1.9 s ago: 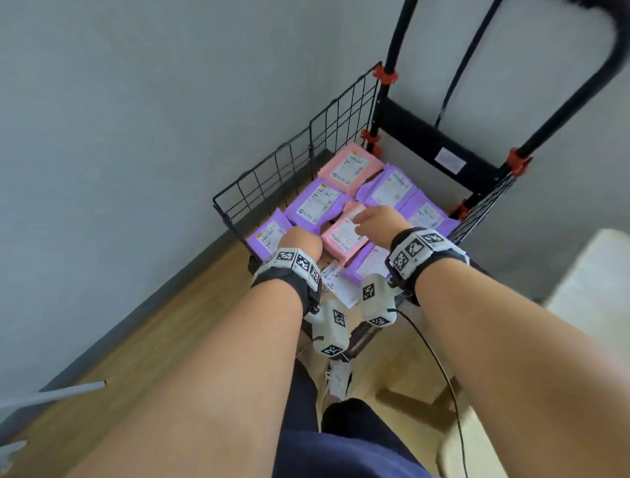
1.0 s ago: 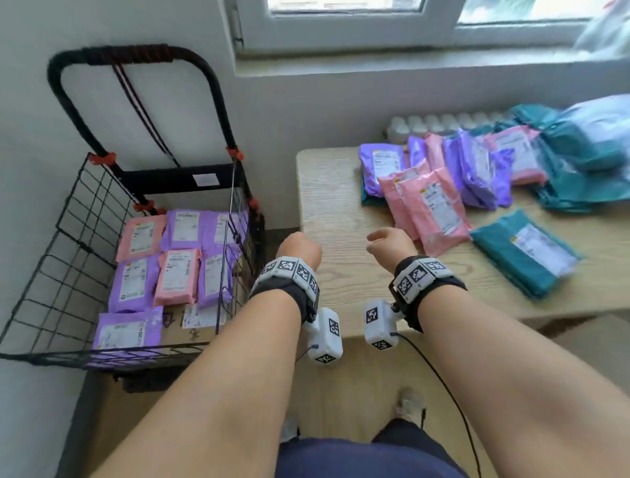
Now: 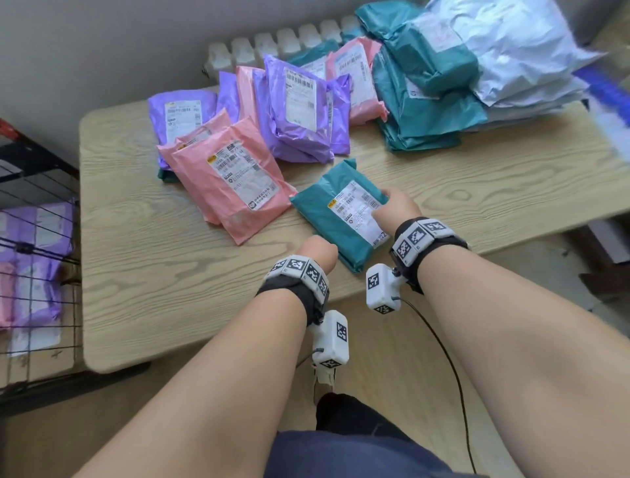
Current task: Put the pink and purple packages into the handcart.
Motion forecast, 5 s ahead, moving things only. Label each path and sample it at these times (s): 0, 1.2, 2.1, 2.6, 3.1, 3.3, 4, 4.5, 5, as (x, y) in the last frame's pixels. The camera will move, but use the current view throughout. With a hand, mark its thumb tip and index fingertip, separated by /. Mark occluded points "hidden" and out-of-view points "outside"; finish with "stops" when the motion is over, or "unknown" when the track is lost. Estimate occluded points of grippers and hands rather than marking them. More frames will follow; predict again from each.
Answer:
small teal package: (343, 211) (101, 221) outside outside outside (0, 356) (2, 350) stops
left hand: (326, 249)/(325, 253) (44, 265)/(63, 266) outside outside outside outside outside outside (50, 181)/(70, 188)
right hand: (381, 210)/(377, 192) (75, 232)/(78, 229) outside outside outside outside outside outside (131, 158)/(132, 158)

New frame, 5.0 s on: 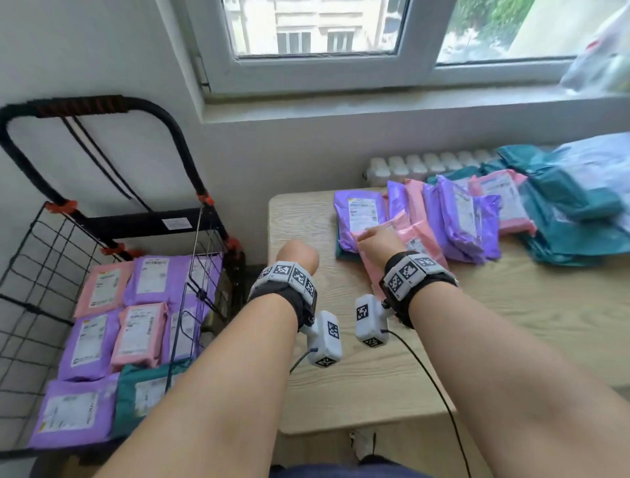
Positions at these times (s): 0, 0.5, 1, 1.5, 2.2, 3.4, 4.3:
wide pink package: (418, 248) (412, 270) (405, 272) (340, 251) (154, 295) (107, 285) (101, 286)
left hand: (304, 253)/(305, 259) (386, 282)/(382, 287) (387, 273)/(387, 278) (310, 253)/(317, 263) (89, 337)/(100, 330) (54, 306)/(66, 311) (56, 309)/(69, 304)
right hand: (363, 244)/(356, 243) (447, 267)/(443, 264) (444, 266)/(441, 269) (381, 249)/(373, 252) (164, 306)/(165, 296) (117, 287)/(121, 273) (120, 288)/(124, 284)

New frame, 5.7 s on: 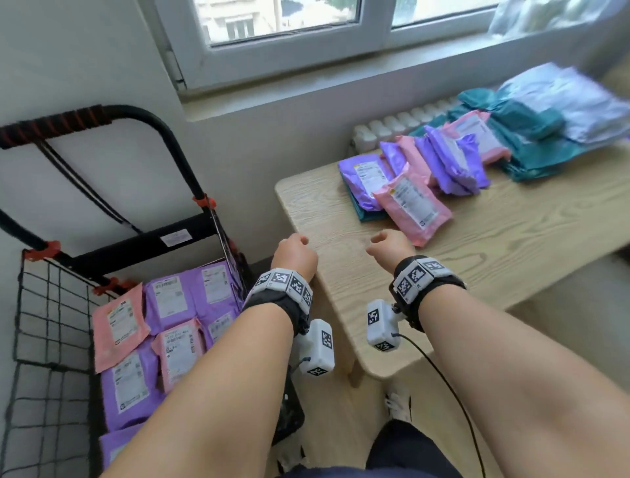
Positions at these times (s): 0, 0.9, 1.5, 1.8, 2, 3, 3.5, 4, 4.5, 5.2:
pink package: (412, 205) (414, 202) (407, 215) (351, 235) (291, 265) (167, 304) (159, 290) (166, 297) (167, 300) (169, 301)
left hand: (303, 250)/(304, 238) (418, 237)/(410, 231) (408, 238)/(404, 238) (343, 258)/(341, 260) (282, 291)/(280, 292) (153, 333)/(146, 327) (143, 319)/(146, 310) (155, 334)/(155, 317) (151, 336)/(151, 321) (142, 325)/(146, 310)
right hand: (370, 249)/(369, 241) (446, 215)/(439, 205) (437, 225)/(431, 224) (386, 247)/(382, 247) (320, 279)/(319, 275) (193, 306)/(190, 295) (170, 304)/(175, 286) (161, 312)/(172, 292) (188, 304)/(180, 295) (190, 289)/(185, 281)

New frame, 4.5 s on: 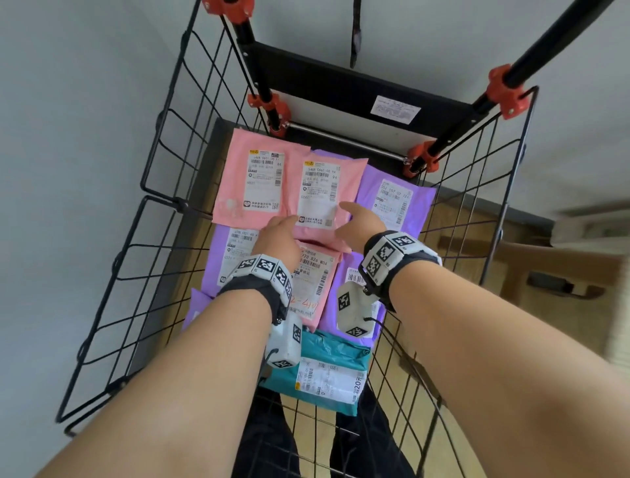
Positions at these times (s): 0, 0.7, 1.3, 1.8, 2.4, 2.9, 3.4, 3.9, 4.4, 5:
left hand: (286, 240)/(293, 213) (314, 309)/(326, 269) outside/(589, 463) outside outside outside outside outside outside outside
right hand: (347, 230)/(341, 202) (406, 288)/(399, 253) outside outside outside outside outside outside outside outside

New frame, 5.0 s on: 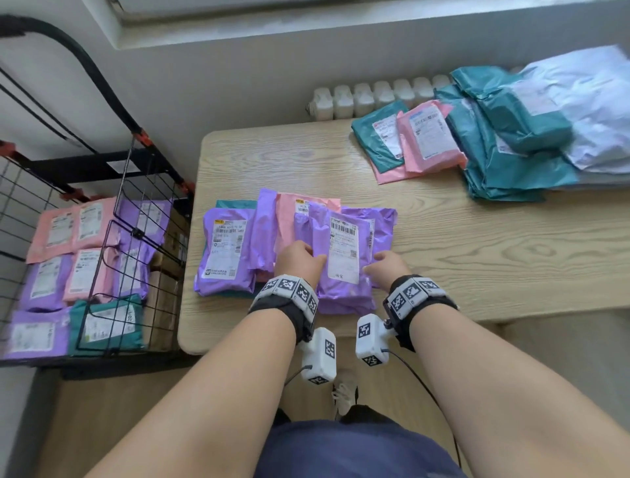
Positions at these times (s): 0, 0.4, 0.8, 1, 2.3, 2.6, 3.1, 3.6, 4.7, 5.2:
purple package with barcode label: (341, 251) (338, 243) (268, 227) (188, 248) (77, 232) (116, 214) (142, 214) (133, 216) (137, 220) (137, 220)
left hand: (320, 254)/(314, 257) (318, 241)/(315, 242) (233, 239)/(233, 237) (135, 277)/(136, 259) (15, 257)/(12, 247) (51, 233)/(67, 231) (85, 235)/(105, 228) (61, 232)/(84, 225) (70, 248)/(99, 233) (180, 280)/(197, 278)
right hand: (368, 270)/(374, 261) (378, 254)/(374, 255) (297, 241)/(297, 246) (209, 273)/(209, 273) (62, 236)/(87, 213) (98, 216)/(112, 204) (120, 219)/(137, 208) (114, 217)/(129, 205) (153, 251)/(172, 237) (226, 275)/(243, 263)

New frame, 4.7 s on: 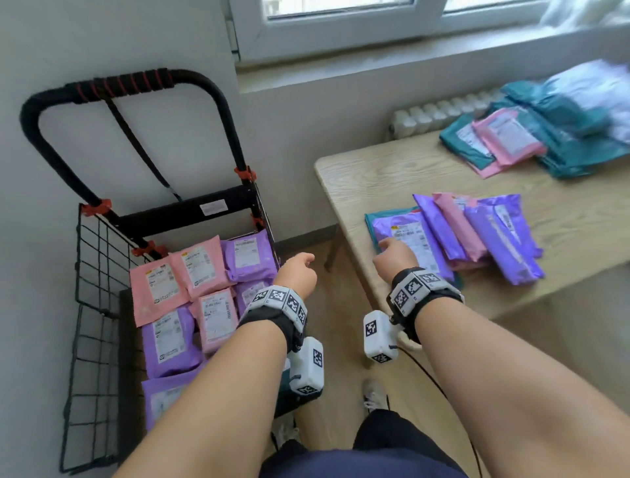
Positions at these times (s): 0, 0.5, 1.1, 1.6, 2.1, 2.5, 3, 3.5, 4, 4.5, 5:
purple package with yellow-marked label: (413, 241) (406, 250) (395, 253) (302, 259) (185, 316) (171, 332) (165, 333) (163, 339) stops
flat teal package: (384, 217) (384, 217) (384, 217) (384, 217) (384, 217) (384, 217) (384, 217) (384, 217) (384, 217) (384, 217) (399, 256)
left hand: (305, 272)/(313, 255) (401, 282)/(412, 277) (397, 274)/(398, 265) (304, 287)/(301, 284) (156, 346)/(163, 342) (138, 352)/(144, 344) (137, 353)/(139, 343) (210, 298)/(216, 283) (362, 248)/(364, 241) (397, 274)/(392, 260) (392, 268)/(382, 263)
right hand: (382, 258)/(380, 245) (441, 268)/(439, 257) (433, 264)/(430, 259) (330, 269)/(332, 262) (207, 326)/(199, 321) (184, 335)/(181, 335) (192, 327)/(192, 326) (266, 270)/(255, 271) (415, 237)/(402, 232) (436, 261)/(426, 250) (438, 258)/(433, 250)

